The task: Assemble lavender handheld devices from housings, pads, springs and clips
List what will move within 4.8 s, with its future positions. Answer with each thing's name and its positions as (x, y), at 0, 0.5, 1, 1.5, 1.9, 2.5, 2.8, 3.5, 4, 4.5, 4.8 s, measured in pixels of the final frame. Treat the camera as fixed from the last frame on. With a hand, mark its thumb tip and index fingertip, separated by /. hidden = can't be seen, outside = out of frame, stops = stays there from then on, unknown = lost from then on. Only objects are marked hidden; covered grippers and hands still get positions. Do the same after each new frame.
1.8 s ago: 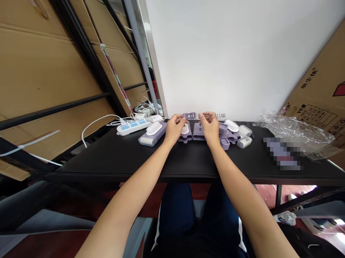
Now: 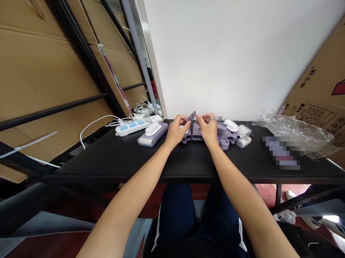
long metal coil spring: (209, 118) (207, 119) (204, 122) (203, 123) (202, 125) (204, 125) (204, 124) (201, 125) (199, 125) (197, 121) (195, 123)
left hand: (191, 123)/(187, 122) (190, 121)/(188, 116) (189, 120)/(188, 116) (190, 120)/(189, 117) (189, 120)/(189, 118) (191, 122)/(192, 118) (191, 121)/(192, 118) (190, 121)/(187, 121) (187, 120)/(186, 120) stops
right hand: (197, 115)/(202, 118) (195, 116)/(201, 119) (191, 119)/(194, 117) (192, 119)/(194, 117) (190, 122)/(193, 115) (193, 120)/(196, 117) (193, 120)/(196, 117) (190, 123)/(192, 118) (189, 124)/(189, 118) (195, 127)/(191, 117) (196, 126)/(191, 117)

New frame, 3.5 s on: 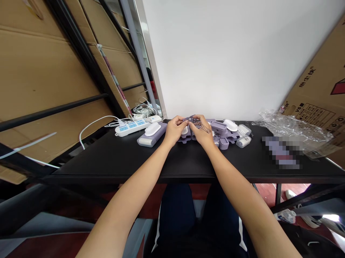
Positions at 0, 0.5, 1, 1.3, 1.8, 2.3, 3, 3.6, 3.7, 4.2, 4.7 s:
long metal coil spring: (201, 125) (198, 125) (197, 121) (195, 123) (198, 141) (197, 148) (193, 138) (197, 139) (197, 142) (198, 145) (193, 144)
small flat lavender clip plate: (189, 118) (186, 119) (185, 118) (185, 119) (192, 130) (193, 131) (192, 122) (193, 123) (193, 124) (193, 126) (193, 127)
left hand: (189, 121)/(187, 121) (187, 120)/(186, 120) (185, 120)/(185, 119) (186, 119)/(183, 119) (192, 127)/(191, 126) (194, 131)/(194, 128) (190, 124)/(191, 122) (192, 124)/(191, 122) (192, 125)/(192, 123) (191, 127)/(192, 125) (192, 128)/(192, 126)
right hand: (190, 123)/(192, 118) (188, 124)/(189, 118) (195, 127)/(190, 117) (196, 126)/(191, 117) (193, 124)/(195, 129) (195, 130)/(197, 133) (196, 121)/(196, 124) (197, 121)/(194, 123) (196, 122)/(195, 125) (196, 124)/(195, 127) (196, 126)/(197, 128)

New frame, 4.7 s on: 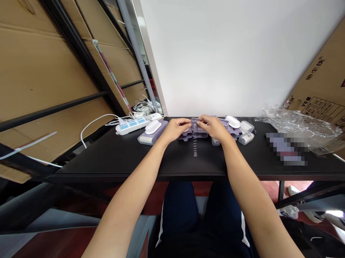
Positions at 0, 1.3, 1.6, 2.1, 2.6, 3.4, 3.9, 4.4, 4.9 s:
long metal coil spring: (195, 142) (195, 150) (194, 146) (197, 145) (194, 138) (204, 137) (198, 125) (200, 123) (199, 122)
small flat lavender clip plate: (194, 124) (194, 130) (194, 127) (193, 125) (192, 122) (191, 117) stops
left hand: (193, 125)/(193, 123) (194, 129)/(194, 130) (194, 125)/(194, 124) (193, 125)/(194, 123) (193, 122)/(194, 120) (190, 119)/(192, 117) stops
right hand: (197, 123)/(198, 125) (197, 131)/(199, 131) (194, 124)/(197, 125) (196, 126)/(197, 125) (196, 121)/(195, 122) (191, 118)/(191, 119) (191, 119)/(194, 121) stops

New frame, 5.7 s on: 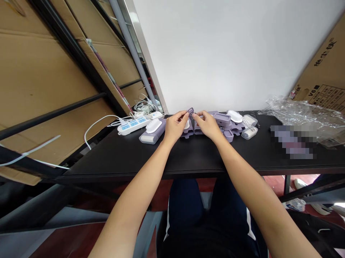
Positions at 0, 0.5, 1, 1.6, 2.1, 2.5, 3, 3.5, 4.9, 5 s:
long metal coil spring: hidden hidden hidden hidden (208, 138) (200, 138) (204, 134) (196, 126) (199, 115) (201, 114)
small flat lavender clip plate: (190, 113) (191, 113) (191, 113) (193, 114) (193, 114) (191, 114) (192, 117) stops
left hand: (189, 114)/(190, 114) (189, 115)/(191, 114) (188, 115)/(190, 114) (190, 116)/(192, 115) (192, 117)/(192, 115) (191, 116)/(191, 114) (190, 118)/(192, 117) (191, 118)/(192, 116) (197, 124)/(197, 115) (196, 122)/(196, 115)

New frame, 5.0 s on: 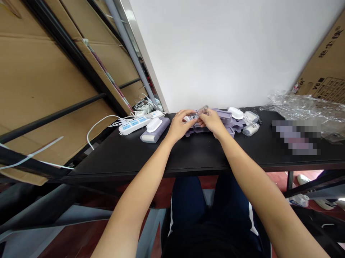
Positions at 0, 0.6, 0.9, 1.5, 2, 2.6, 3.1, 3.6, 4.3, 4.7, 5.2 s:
long metal coil spring: (201, 112) (188, 98) (203, 107) (202, 110) (201, 112) (200, 113) (199, 113) (199, 116) (190, 113) (187, 116) (189, 118)
small flat lavender clip plate: (192, 117) (183, 116) (186, 118) hidden hidden hidden (186, 118) (185, 121) (176, 119) (176, 118) (177, 115)
hollow lavender sleeve housing: (224, 115) (218, 112) (218, 104) (214, 107) (213, 108) (211, 109) (214, 106) (216, 105) (209, 109) (208, 111) (204, 112)
left hand: (196, 120)/(196, 113) (186, 115)/(187, 113) (188, 118)/(192, 117) (187, 119)/(192, 118) (188, 120)/(192, 119) (189, 121)/(193, 120) (191, 119)/(192, 114) (195, 125)/(196, 116) (180, 114)/(179, 102) (178, 110)/(179, 103) (189, 114)/(184, 108)
right hand: (198, 114)/(198, 115) (217, 116)/(215, 109) (222, 94)/(220, 96) (218, 95)/(215, 100) (215, 96)/(214, 100) (208, 102)/(209, 99) (210, 103)/(215, 97) (211, 102)/(217, 98) (206, 101)/(209, 104) (204, 103)/(207, 106) (195, 111)/(202, 103)

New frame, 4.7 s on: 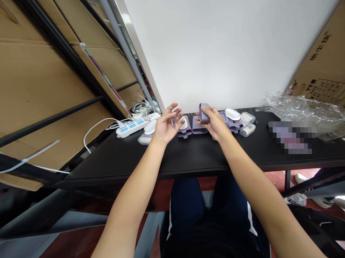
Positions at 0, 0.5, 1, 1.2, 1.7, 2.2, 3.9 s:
lavender housing with white oval pad: (184, 126) (184, 126) (184, 126) (184, 126) (183, 126) (180, 127) (170, 116)
long metal coil spring: (184, 118) (187, 120) (186, 120) (187, 118) (196, 106) (195, 113) hidden
small flat lavender clip plate: (174, 120) (174, 117) (175, 117) (173, 116) (183, 102) (183, 116) hidden
hollow lavender sleeve housing: (204, 113) (201, 114) (197, 116) (200, 114) (211, 111) (209, 112) hidden
left hand: (175, 112)/(176, 105) (186, 116)/(182, 110) (186, 116)/(182, 110) (183, 113)/(180, 109) (183, 120)/(180, 116) (184, 124)/(178, 118) (163, 107)/(168, 112)
right hand: (200, 105)/(204, 108) (192, 113)/(199, 105) (188, 118)/(195, 108) (191, 114)/(197, 106) (206, 103)/(209, 108) (203, 105)/(208, 108) unknown

